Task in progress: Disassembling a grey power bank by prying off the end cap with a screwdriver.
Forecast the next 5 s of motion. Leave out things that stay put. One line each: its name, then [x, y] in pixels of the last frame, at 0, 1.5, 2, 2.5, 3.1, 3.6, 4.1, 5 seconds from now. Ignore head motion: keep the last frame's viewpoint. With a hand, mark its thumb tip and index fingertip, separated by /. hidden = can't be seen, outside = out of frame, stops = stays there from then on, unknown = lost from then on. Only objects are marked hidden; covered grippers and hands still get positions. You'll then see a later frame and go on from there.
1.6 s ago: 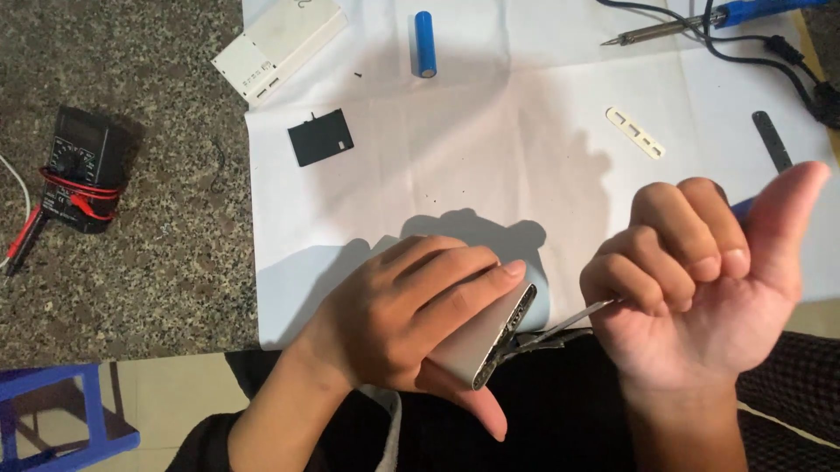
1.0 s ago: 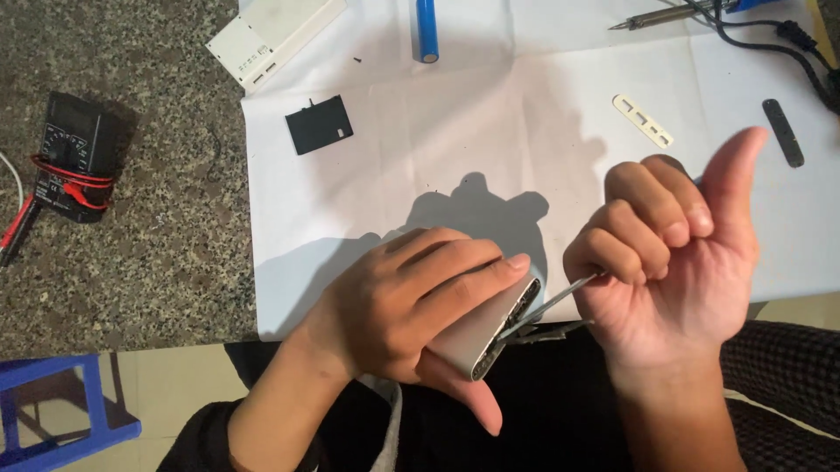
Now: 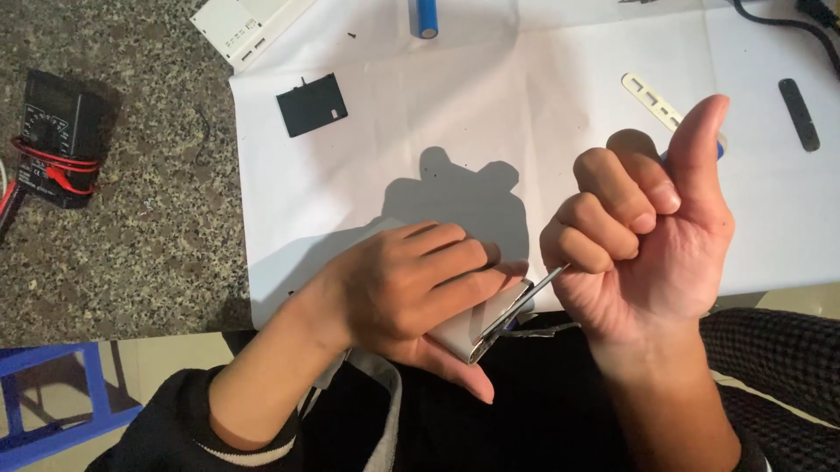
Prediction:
grey power bank: [454, 315] [454, 311] [455, 308] [411, 249] [405, 217] [409, 222] [406, 221] [400, 227]
blue-handled screwdriver: [593, 243] [581, 249] [590, 265] [582, 191] [578, 196] [566, 222] [535, 207] [480, 187]
left hand: [498, 404]/[500, 279] [501, 396]/[510, 271] [502, 395]/[511, 269] [484, 342]/[473, 239] [484, 298]/[441, 224] [482, 289]/[476, 203] [484, 293]/[481, 210] [478, 292]/[471, 220]
right hand: [718, 107]/[666, 211] [679, 127]/[647, 219] [697, 157]/[656, 242] [607, 82]/[623, 171] [590, 129]/[597, 192] [524, 188]/[568, 235] [463, 194]/[546, 230] [421, 186]/[475, 220]

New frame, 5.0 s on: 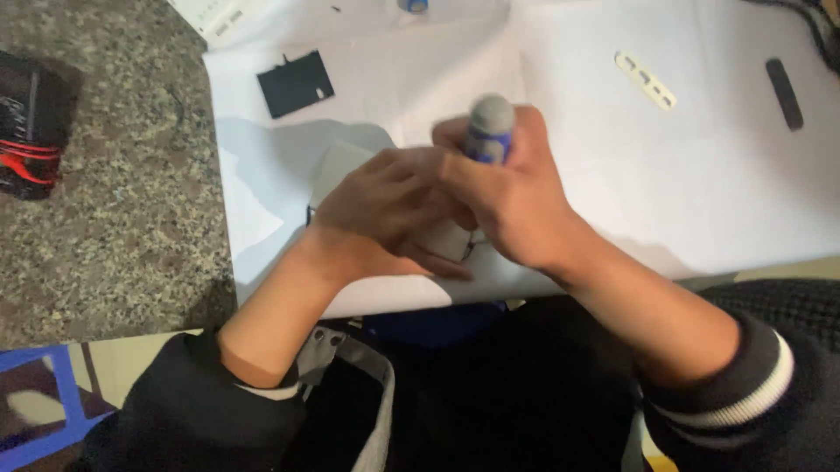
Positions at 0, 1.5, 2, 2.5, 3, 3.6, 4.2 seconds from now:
blue-handled screwdriver: [486, 157] [577, 250] [619, 213] [601, 238] [544, 222] [646, 186] [594, 231]
left hand: [478, 271]/[470, 197] [483, 270]/[476, 191] [478, 275]/[474, 188] [485, 269]/[476, 191] [483, 267]/[473, 189] [478, 270]/[472, 180] [483, 266]/[476, 178]
right hand: [423, 158]/[482, 193] [524, 231]/[564, 265] [590, 177]/[626, 222] [562, 209]/[596, 243] [473, 191]/[536, 241] [613, 158]/[644, 208] [545, 198]/[578, 238]

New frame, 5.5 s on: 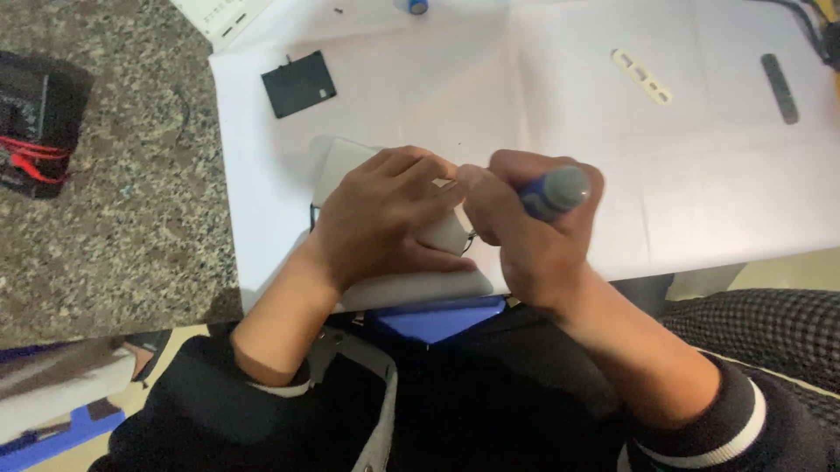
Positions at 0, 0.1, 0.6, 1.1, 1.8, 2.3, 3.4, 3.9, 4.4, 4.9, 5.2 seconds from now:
grey power bank: [398, 202] [397, 199] [395, 201] [363, 188] [355, 174] [351, 177] [401, 205] [393, 199] [425, 227] [430, 235] [427, 241]
blue-handled screwdriver: [535, 203] [530, 204] [506, 194] [473, 199] [438, 170] [414, 164] [543, 85] [530, 250] [574, 312] [564, 323] [565, 331]
left hand: [479, 266]/[464, 190] [480, 265]/[467, 188] [480, 258]/[457, 184] [457, 266]/[435, 218] [472, 247]/[448, 209] [476, 250]/[453, 195] [479, 274]/[471, 191] [484, 262]/[464, 167] [529, 307]/[483, 166] [511, 319]/[457, 181] [507, 332]/[447, 190]
right hand: [470, 169]/[527, 232] [459, 167]/[526, 230] [442, 163]/[508, 220] [422, 164]/[460, 216] [401, 147]/[449, 203] [392, 153]/[434, 202] [457, 52]/[532, 95] [514, 249]/[482, 216] [531, 256]/[524, 246] [499, 266]/[510, 261] [502, 266]/[509, 265]

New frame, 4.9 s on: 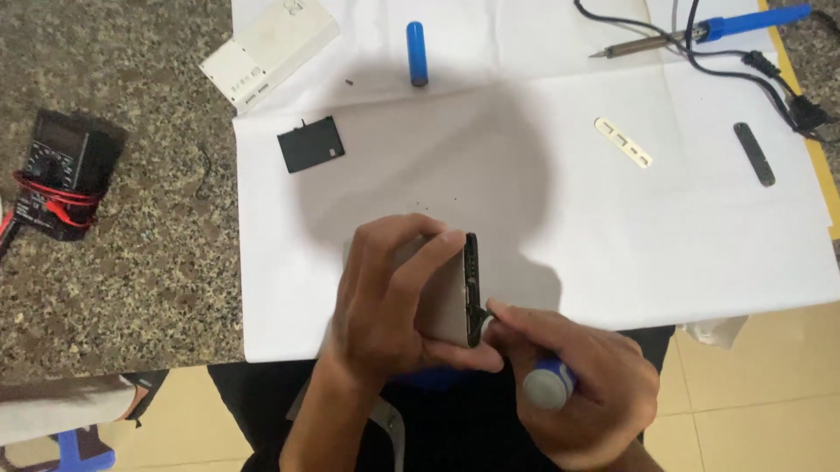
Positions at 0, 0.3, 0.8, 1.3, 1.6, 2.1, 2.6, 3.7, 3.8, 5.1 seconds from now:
grey power bank: [427, 288] [424, 294] [426, 296] [432, 299] [434, 294] [459, 291] [442, 222] [434, 240] [448, 238] [470, 238]
blue-handled screwdriver: [553, 375] [553, 384] [552, 389] [550, 400] [558, 368] [633, 303] [705, 252] [581, 348] [587, 344] [648, 337]
left hand: [502, 370]/[451, 240] [499, 383]/[442, 249] [495, 385]/[435, 250] [480, 386]/[421, 259] [513, 341]/[429, 236] [492, 269]/[454, 267] [476, 209]/[439, 207] [450, 236]/[430, 178] [458, 243]/[437, 177] [476, 259]/[462, 185]
right hand: [492, 318]/[502, 313] [494, 317]/[500, 318] [494, 321]/[500, 321] [500, 330]/[499, 329] [506, 316]/[503, 310] [566, 272]/[521, 264] outside/[733, 251] [609, 373]/[565, 317] [609, 367]/[578, 311] [667, 332]/[622, 315]

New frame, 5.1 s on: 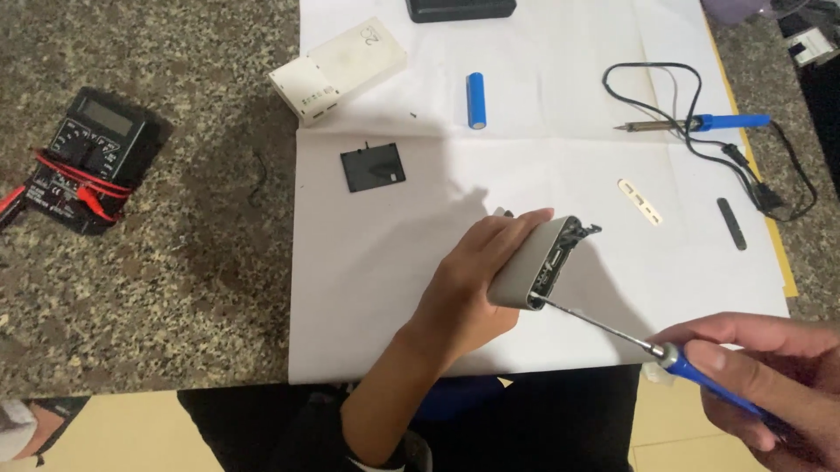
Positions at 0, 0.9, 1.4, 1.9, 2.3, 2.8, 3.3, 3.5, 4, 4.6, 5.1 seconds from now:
grey power bank: [530, 262] [525, 260] [525, 258] [522, 254] [522, 242] [517, 240] [524, 229] [530, 229] [536, 215] [527, 204] [518, 193]
blue-handled screwdriver: [672, 358] [685, 318] [677, 321] [679, 316] [671, 308] [677, 281] [702, 268] [691, 264] [699, 247] [707, 205] [675, 210]
left hand: [523, 282]/[540, 214] [520, 276]/[535, 215] [516, 276]/[534, 214] [519, 268]/[532, 209] [511, 265]/[532, 201] [510, 257]/[533, 198] [517, 244]/[543, 196] [518, 244]/[548, 197] [520, 238]/[559, 197] [520, 225]/[552, 188] [513, 218]/[502, 230]
right hand: [691, 353]/[646, 339] [713, 313]/[666, 312] [708, 317]/[650, 315] [708, 304]/[661, 312] [710, 302]/[652, 300] [694, 294]/[678, 263] [720, 304]/[712, 255] [702, 294]/[695, 246] [708, 269]/[698, 236] [702, 217]/[694, 189] [674, 219]/[668, 196]

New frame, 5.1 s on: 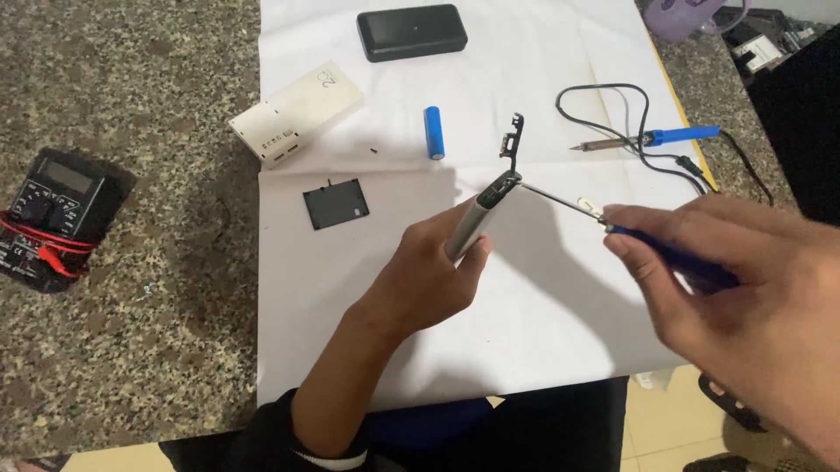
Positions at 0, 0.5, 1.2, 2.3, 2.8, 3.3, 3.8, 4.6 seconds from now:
grey power bank: [478, 218] [452, 197] [462, 245] [363, 238] [363, 232] [363, 236] [370, 238] [422, 201]
blue-handled screwdriver: [614, 229] [587, 248] [606, 278] hidden hidden hidden [589, 99] [601, 201]
orange tool case with clear lid: hidden hidden hidden hidden hidden hidden [553, 46] [516, 41]
left hand: [475, 242]/[465, 254] [467, 226]/[460, 235] [465, 257]/[483, 216] [403, 234]/[392, 191] [402, 228]/[390, 188] [401, 232]/[390, 190] [414, 244]/[399, 199] [436, 219]/[436, 165]
right hand: [614, 238]/[607, 216] [593, 266]/[592, 241] [606, 294]/[600, 260] unknown

